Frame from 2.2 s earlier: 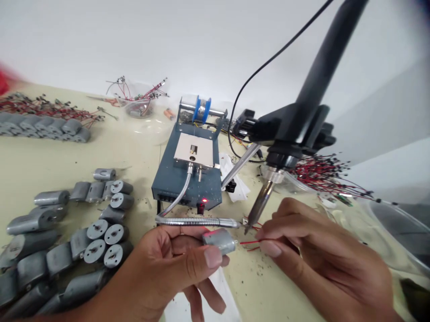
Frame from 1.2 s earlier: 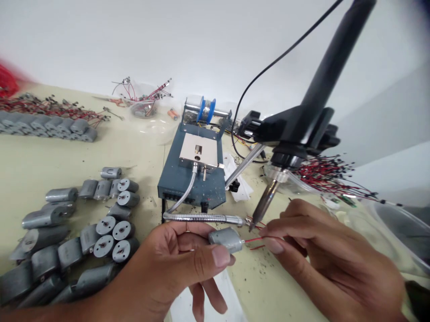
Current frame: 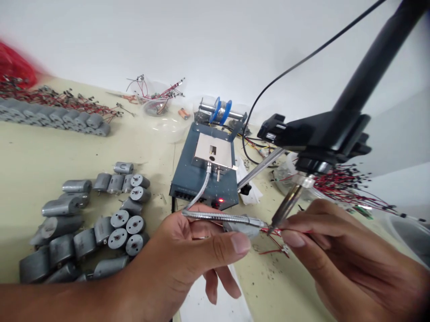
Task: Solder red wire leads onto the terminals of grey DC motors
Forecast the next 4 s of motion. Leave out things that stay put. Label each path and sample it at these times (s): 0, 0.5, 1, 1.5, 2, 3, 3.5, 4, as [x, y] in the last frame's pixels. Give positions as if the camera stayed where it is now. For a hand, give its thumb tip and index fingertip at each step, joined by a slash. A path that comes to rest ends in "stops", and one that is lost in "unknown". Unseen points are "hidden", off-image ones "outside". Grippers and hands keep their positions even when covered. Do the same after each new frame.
left hand: [265, 234]/[244, 241] [268, 235]/[251, 239] [262, 229]/[247, 240] [264, 231]/[247, 237] [274, 236]/[262, 240] [264, 237]/[254, 240] [265, 234]/[250, 244] [267, 235]/[252, 243]
right hand: [275, 226]/[274, 232] [279, 227]/[276, 236] [280, 226]/[279, 237] [280, 225]/[278, 236] [287, 227]/[282, 236] [283, 228]/[281, 235] [279, 228]/[279, 235] [277, 227]/[277, 233]

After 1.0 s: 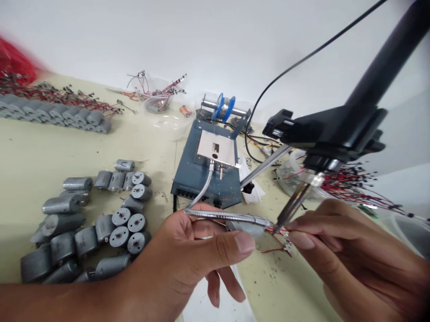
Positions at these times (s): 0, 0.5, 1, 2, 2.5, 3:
left hand: [268, 229]/[251, 240] [271, 231]/[251, 236] [282, 236]/[267, 239] [270, 237]/[259, 239] [271, 233]/[255, 243] [273, 234]/[257, 242]

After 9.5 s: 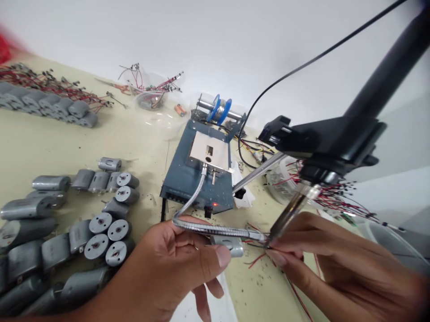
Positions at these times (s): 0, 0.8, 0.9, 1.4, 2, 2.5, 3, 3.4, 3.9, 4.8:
grey DC motor: [228, 246] [233, 246] [235, 246] [243, 247] [243, 247] [244, 247] [244, 247] [241, 246] stops
left hand: [238, 246]/[220, 248] [247, 250]/[231, 248] [259, 252]/[233, 259] [266, 249]/[239, 248] [265, 255]/[236, 244] [276, 249]/[241, 243] [263, 255]/[244, 253] [279, 251]/[240, 242] [275, 256]/[233, 242] [273, 295]/[238, 256]
right hand: [272, 246]/[271, 255] [275, 246]/[271, 252] [275, 248]/[274, 255] [278, 249]/[275, 253] [283, 251]/[276, 252] [283, 250]/[278, 251] [284, 255]/[277, 249] [285, 250]/[279, 251] stops

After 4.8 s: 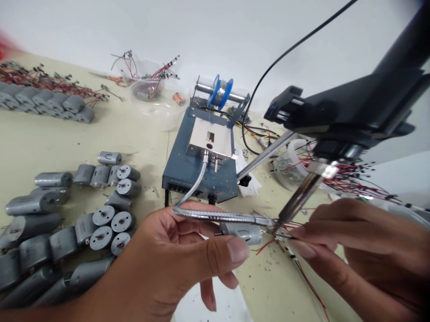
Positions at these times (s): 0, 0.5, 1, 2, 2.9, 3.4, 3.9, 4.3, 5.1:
grey DC motor: [243, 233] [243, 234] [245, 234] [248, 234] [244, 233] [244, 232] [242, 232] [243, 233] [240, 246]
red wire lead with metal tab: [265, 247] [265, 246] [266, 245] [261, 248] [254, 248] [256, 247] [257, 248] [258, 248] [273, 247]
red and black wire harness with small circuit board: [292, 255] [292, 254] [293, 253] [290, 257] hidden hidden [289, 258] [290, 259] [310, 277]
left hand: [283, 282]/[243, 243] [271, 264]/[246, 243] [272, 258]/[245, 227] [280, 271]/[248, 239] [259, 236]/[238, 223] [274, 268]/[240, 229] [271, 263]/[251, 232] [270, 244]/[248, 240] [277, 254]/[245, 255]
right hand: [297, 237]/[287, 235] [295, 239]/[287, 239] [294, 248]/[285, 245] [291, 242]/[286, 239] unknown

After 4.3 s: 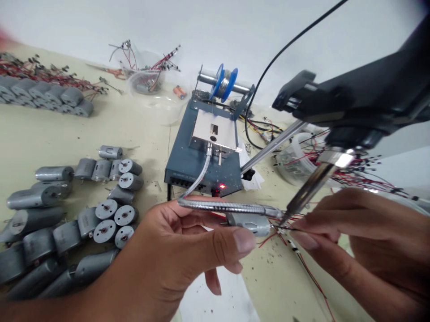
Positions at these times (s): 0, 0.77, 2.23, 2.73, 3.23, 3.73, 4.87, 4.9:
grey DC motor: [250, 224] [247, 238] hidden hidden [202, 320] stops
red wire lead with metal tab: [266, 240] [282, 239] hidden hidden outside stops
red and black wire harness with small circuit board: [296, 250] [324, 269] [260, 275] [263, 264] stops
grey DC motor: [96, 265] [96, 265] [96, 265] [96, 265] [96, 265] [101, 278] hidden hidden
red wire lead with metal tab: hidden hidden [339, 205] [339, 205] [291, 199] [259, 194] [266, 182] [267, 182]
left hand: [280, 235]/[254, 232] [287, 245]/[251, 247] unknown
right hand: [306, 231]/[297, 233] [299, 235]/[296, 241] [316, 282]/[304, 284] [325, 285]/[308, 279] [272, 209]/[272, 216] [273, 196]/[270, 205] [289, 187]/[263, 183] [289, 187]/[264, 182]

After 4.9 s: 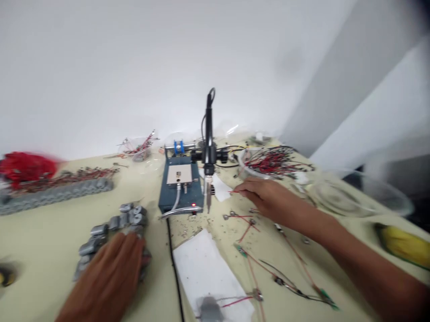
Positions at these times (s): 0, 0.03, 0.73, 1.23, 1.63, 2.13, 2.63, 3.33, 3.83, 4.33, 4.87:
grey DC motor: hidden hidden [98, 263] [160, 283] [192, 249] [196, 224] [193, 221] [193, 218] [195, 218] [196, 217] [191, 216]
red wire lead with metal tab: [235, 191] [235, 191] [237, 185] [238, 181] [230, 195] [230, 210] [237, 216] [235, 220] [235, 218] [237, 215] [238, 215]

